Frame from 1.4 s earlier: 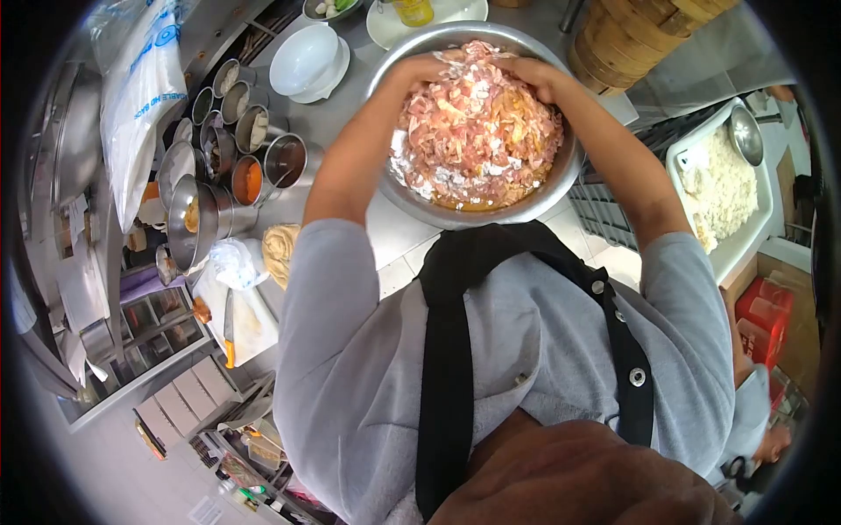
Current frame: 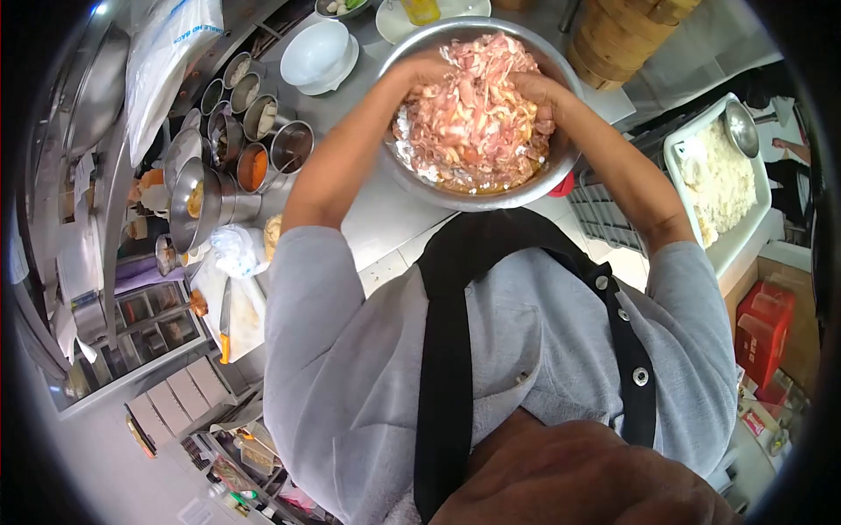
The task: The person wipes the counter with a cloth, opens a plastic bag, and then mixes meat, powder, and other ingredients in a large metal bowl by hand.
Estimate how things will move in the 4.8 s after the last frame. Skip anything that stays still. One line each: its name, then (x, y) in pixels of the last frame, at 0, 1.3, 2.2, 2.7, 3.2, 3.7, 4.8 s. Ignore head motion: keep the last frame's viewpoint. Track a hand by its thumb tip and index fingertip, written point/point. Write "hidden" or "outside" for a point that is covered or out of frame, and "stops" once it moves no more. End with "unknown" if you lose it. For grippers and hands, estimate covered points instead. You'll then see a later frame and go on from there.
raw sliced meat mixture: (474, 115) (476, 125) (474, 114) (473, 125) (479, 128) (453, 125) (453, 125)
left hand: (461, 76)/(460, 65) (493, 110)/(478, 92) (468, 142)/(458, 122) (441, 119)/(446, 94) (472, 113)/(472, 58) (513, 118)/(506, 82) (513, 114)/(513, 93)
right hand: (495, 79)/(484, 84) (505, 110)/(509, 102) (494, 159)/(502, 151) (502, 125)/(507, 104) (480, 55)/(478, 79) (514, 47)/(479, 86) (519, 23)/(476, 62)

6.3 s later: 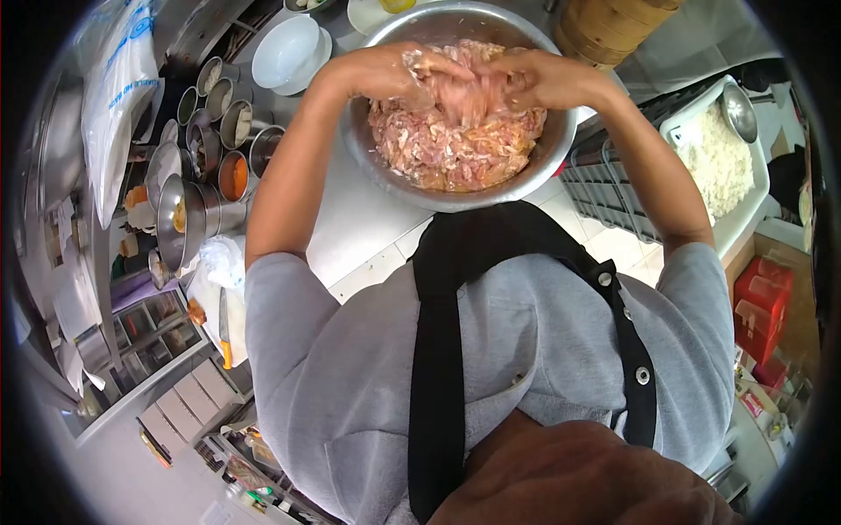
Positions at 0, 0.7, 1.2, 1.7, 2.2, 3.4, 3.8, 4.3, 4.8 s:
left hand: (437, 96)/(461, 74) (452, 64)/(445, 61) (438, 74)/(447, 48) (413, 127)/(414, 118) (417, 105)/(418, 104) (429, 79)/(430, 70) (421, 79)/(420, 78) (456, 81)/(466, 53) (414, 100)/(424, 71)
right hand: (506, 100)/(481, 68) (458, 64)/(450, 76) (487, 109)/(472, 82) (474, 114)/(480, 121) (459, 101)/(461, 102) (469, 73)/(470, 74) (459, 67)/(460, 63) (501, 114)/(489, 83) (488, 94)/(497, 74)

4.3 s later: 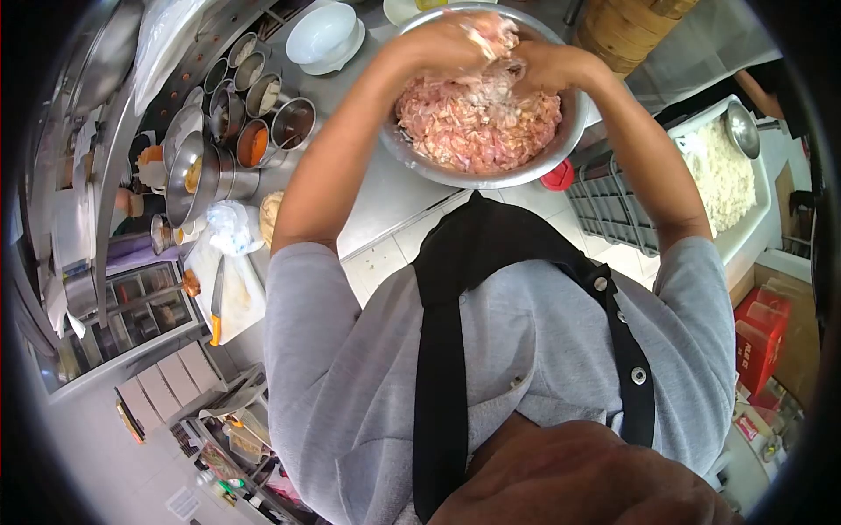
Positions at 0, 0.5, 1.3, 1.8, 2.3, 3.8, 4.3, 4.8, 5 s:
left hand: (484, 60)/(495, 39) (443, 77)/(453, 55) (451, 46)/(452, 28) (455, 45)/(463, 28) (477, 39)/(480, 47) (464, 51)/(462, 46) (423, 103)/(441, 85) (473, 143)/(466, 139) (473, 123)/(459, 105)
right hand: (522, 91)/(513, 67) (512, 73)/(520, 63) (481, 69)/(482, 57) (534, 62)/(529, 59) (508, 39)/(491, 51) (491, 51)/(485, 50) (515, 100)/(515, 89) (471, 116)/(481, 126) (472, 106)/(473, 114)

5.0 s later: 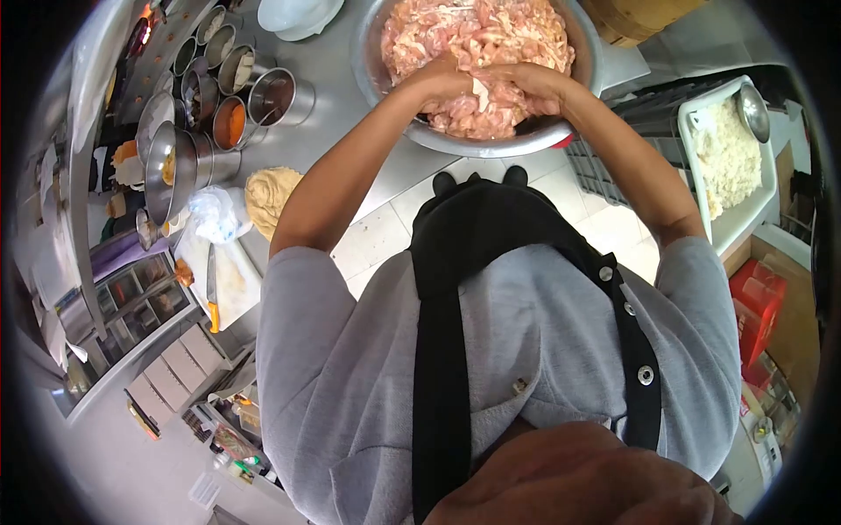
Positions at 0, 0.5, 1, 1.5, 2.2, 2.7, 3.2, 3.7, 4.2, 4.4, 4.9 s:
raw sliced meat mixture: (478, 58) (480, 65) (479, 57) (480, 57) (479, 57) (480, 59) (487, 59) (477, 61) (474, 56) (476, 41) (477, 62)
left hand: (474, 88)/(456, 67) (432, 16)/(445, 1) (439, 72)/(474, 30) (453, 4)/(449, 5) (437, 15)/outside (464, 9)/outside (452, 31)/outside (453, 16)/outside outside outside (424, 67)/(445, 50)
right hand: (475, 72)/(474, 78) (511, 22)/(511, 15) (519, 46)/(507, 20) (500, 14)/(493, 16) (528, 20)/outside outside/(484, 3) (528, 41)/outside (510, 16)/(499, 31) outside outside (550, 80)/(536, 59)

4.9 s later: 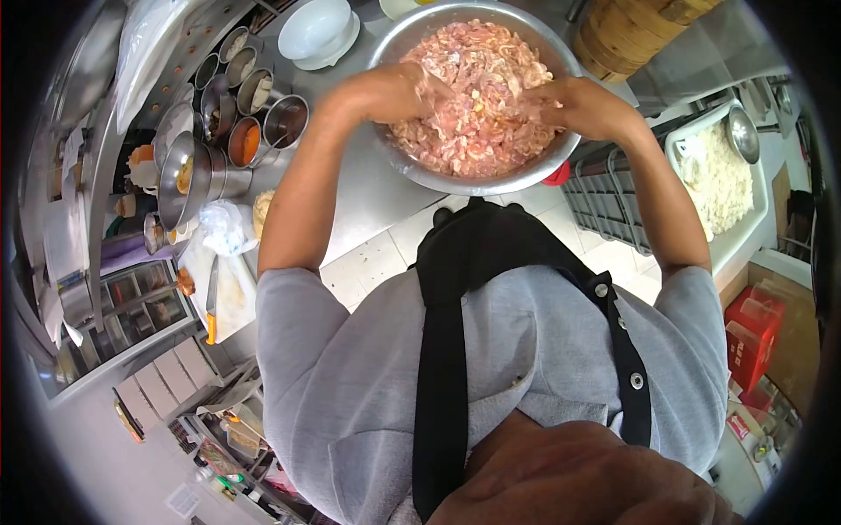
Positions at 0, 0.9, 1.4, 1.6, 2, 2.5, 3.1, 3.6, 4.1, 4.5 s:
raw sliced meat mixture: (473, 100) (467, 96) (465, 102) (468, 97) (475, 100) (465, 101) (470, 96) (462, 86) (469, 104) (469, 95)
left hand: (427, 103)/(446, 88) (451, 63)/(449, 44) (421, 96)/(431, 82) (437, 51)/(447, 37) (484, 53)/(489, 49) (422, 79)/(441, 59) (466, 78)/(467, 68) (443, 12)/outside (413, 118)/(419, 112) (478, 128)/(471, 125)
right hand: (537, 115)/(526, 96) (505, 48)/(498, 45) (513, 120)/(511, 98) (526, 80)/(528, 69) (497, 48)/(487, 54) (514, 101)/(497, 75) (471, 61)/(459, 70) (486, 7)/outside (531, 95)/(533, 83) (478, 100)/(472, 120)

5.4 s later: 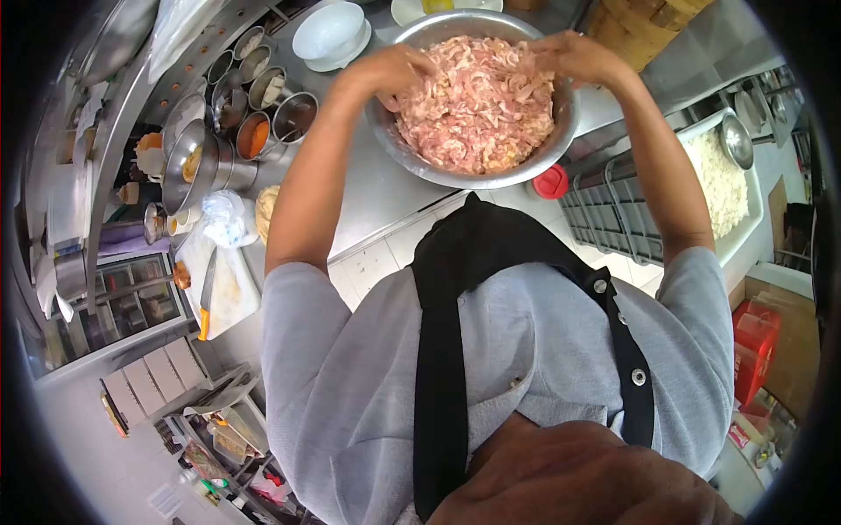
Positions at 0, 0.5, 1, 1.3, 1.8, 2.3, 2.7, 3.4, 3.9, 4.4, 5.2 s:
raw sliced meat mixture: (474, 105) (473, 101) (480, 72) (486, 87) (472, 103) (468, 82) (472, 91) (467, 91) (464, 97) (471, 93) (469, 92)
left hand: (429, 89)/(432, 79) (450, 76)/(453, 73) (464, 32)/(467, 18) (458, 81)/(462, 59) (473, 55)/(474, 46) (476, 44)/(488, 39) (423, 95)/(444, 87) (453, 62)/(463, 54) (421, 91)/(434, 77) (469, 134)/(471, 124) (426, 110)/(442, 103)
right hand: (532, 63)/(529, 57) (498, 66)/(488, 72) (502, 42)/(493, 41) (521, 75)/(510, 62) (527, 67)/(507, 85) (504, 55)/(495, 56) (524, 103)/(525, 95) (485, 53)/(478, 61) (488, 85)/(498, 78) (478, 99)/(476, 117) (508, 110)/(502, 93)

